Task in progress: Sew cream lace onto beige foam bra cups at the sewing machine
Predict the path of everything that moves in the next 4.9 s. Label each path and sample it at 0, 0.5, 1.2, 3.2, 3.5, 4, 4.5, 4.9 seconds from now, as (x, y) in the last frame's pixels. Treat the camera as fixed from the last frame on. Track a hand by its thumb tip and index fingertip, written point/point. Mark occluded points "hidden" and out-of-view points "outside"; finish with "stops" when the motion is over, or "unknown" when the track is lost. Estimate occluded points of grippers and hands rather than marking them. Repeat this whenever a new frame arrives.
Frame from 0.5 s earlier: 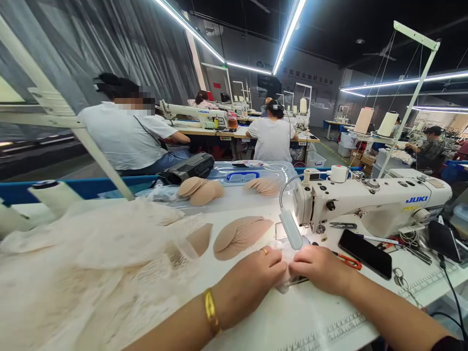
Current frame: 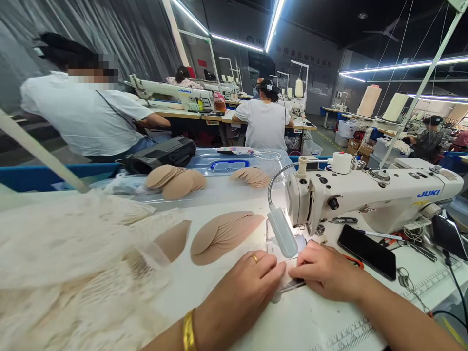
cream lace piece: (287, 276) (288, 273) (287, 273) (250, 344) outside (272, 337) (273, 333) (277, 325)
beige foam bra cup: (285, 276) (287, 273) (287, 273) (269, 348) outside (282, 340) (287, 332) (288, 325)
left hand: (272, 275)/(280, 282) (272, 278)/(290, 279) (275, 261)/(294, 261) (252, 341)/(267, 309) unknown
right hand: (304, 270)/(294, 282) (305, 271)/(294, 282) (310, 261)/(303, 270) outside/(275, 332) (305, 323)/(290, 284) (295, 336)/(305, 273) (297, 332)/(305, 272) (293, 331)/(310, 266)

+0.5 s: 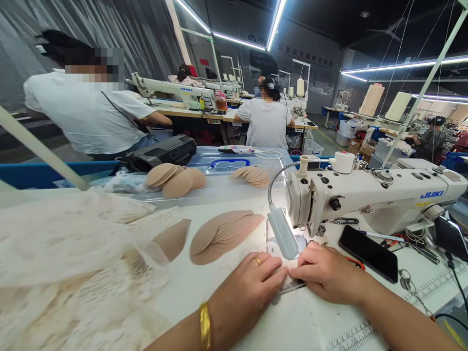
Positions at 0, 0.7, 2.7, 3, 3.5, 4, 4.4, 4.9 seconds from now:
cream lace piece: (288, 274) (287, 274) (249, 348) outside (271, 340) (272, 337) (276, 328) (268, 301)
beige foam bra cup: (287, 274) (287, 274) outside outside (281, 343) (286, 335) (287, 328) (278, 315)
left hand: (272, 279)/(290, 280) (275, 261)/(294, 262) (250, 345)/(266, 312) unknown
right hand: (305, 272)/(295, 284) (310, 262)/(304, 271) outside/(275, 335) (305, 327)/(290, 285) (295, 340)/(306, 274) (297, 335)/(306, 273) (293, 335)/(310, 267) (296, 316)/(299, 277)

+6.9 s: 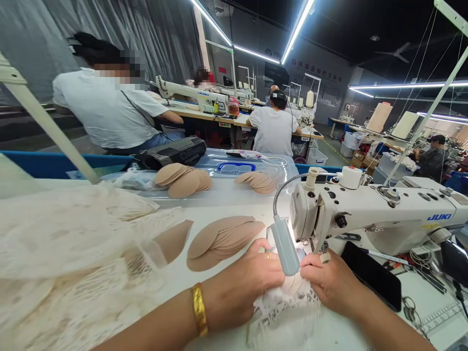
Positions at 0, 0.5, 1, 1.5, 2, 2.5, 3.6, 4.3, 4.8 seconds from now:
cream lace piece: (288, 307) (287, 294) (283, 286) (287, 282) (293, 281) (294, 279) (286, 265) stops
beige foam bra cup: (291, 281) (287, 272) (283, 285) (286, 286) (290, 284) (286, 287) (283, 271) (284, 270) (285, 267)
left hand: (250, 301)/(278, 296) (256, 289)/(286, 283) (276, 298)/(286, 279) (277, 312)/(287, 282) (266, 324)/(284, 292) unknown
right hand: (317, 275)/(308, 286) (318, 260)/(306, 261) (289, 306)/(286, 289) (286, 325)/(293, 290) (315, 266)/(310, 278) (305, 273)/(299, 281) (316, 260)/(308, 261) (316, 261)/(310, 263) (312, 269)/(306, 273)

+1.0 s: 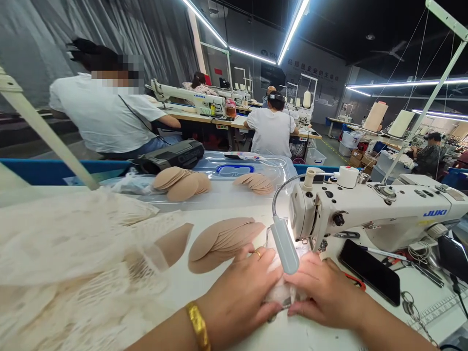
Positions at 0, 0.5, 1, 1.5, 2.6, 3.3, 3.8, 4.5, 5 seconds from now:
cream lace piece: (284, 285) (288, 281) (293, 279) (294, 278) (286, 264) (287, 264) (287, 264) (283, 258) (269, 235)
beige foam bra cup: (284, 283) (286, 285) (290, 283) (286, 286) (283, 270) (284, 269) (285, 266) (278, 251) (275, 236)
left hand: (277, 296)/(286, 278) (278, 311)/(287, 281) (268, 322)/(285, 291) unknown
right hand: (290, 303)/(286, 287) (287, 322)/(294, 288) (315, 264)/(310, 276) (305, 271)/(299, 279) (316, 259)/(308, 260) (316, 260)/(310, 262) (312, 267)/(306, 271) (307, 273)/(307, 282) (309, 275)/(300, 281)

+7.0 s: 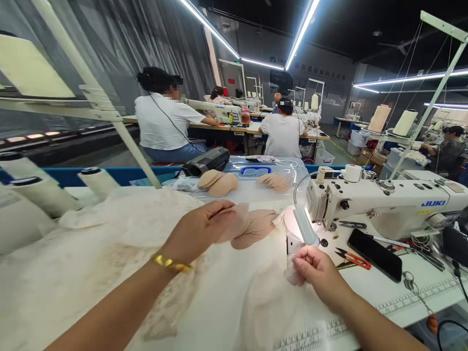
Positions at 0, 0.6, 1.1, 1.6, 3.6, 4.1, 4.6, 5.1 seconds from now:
cream lace piece: (272, 302) (272, 302) (276, 255) (275, 250) (280, 246) (277, 292) (288, 300) (290, 298)
beige foam bra cup: (229, 222) (277, 281) (286, 263) (296, 262) (297, 253) (290, 293) (298, 301) (300, 298)
left hand: (252, 219)/(253, 223) (279, 281)/(284, 270) (273, 276)/(279, 286) (291, 261)/(293, 274) (285, 249)/(296, 254) (277, 293)/(279, 284) (280, 277)/(290, 271) (284, 277)/(287, 263)
right hand: (294, 258)/(294, 266) (293, 273)/(288, 279) (302, 265)/(302, 276) (315, 265)/(307, 273) (307, 256)/(306, 256) (293, 319)/(299, 275) (303, 306)/(310, 260) (305, 295)/(310, 257)

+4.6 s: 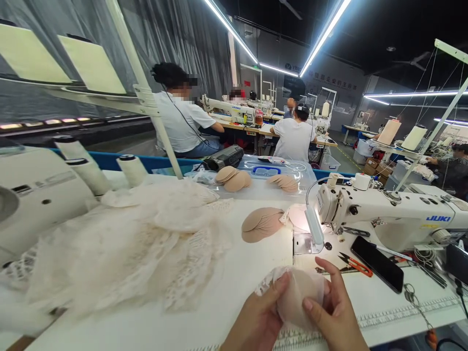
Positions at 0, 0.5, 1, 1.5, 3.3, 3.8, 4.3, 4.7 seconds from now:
cream lace piece: (292, 294) (295, 293) (296, 282) (312, 286) (311, 267) (312, 257) (313, 245) (311, 243)
beige foam bra cup: (301, 297) (303, 295) (306, 286) (312, 266) (311, 260) (311, 251) (307, 237) (307, 236)
left hand: (289, 270)/(297, 267) (292, 271)/(294, 260) (306, 271)/(318, 275) (298, 277)/(293, 283) unknown
right hand: (308, 299)/(314, 260) (310, 290)/(315, 257) (305, 316)/(317, 258) (322, 253)/(317, 264) (320, 269)/(320, 279) (329, 258)/(320, 266) (332, 247)/(322, 246) (334, 248)/(320, 246)

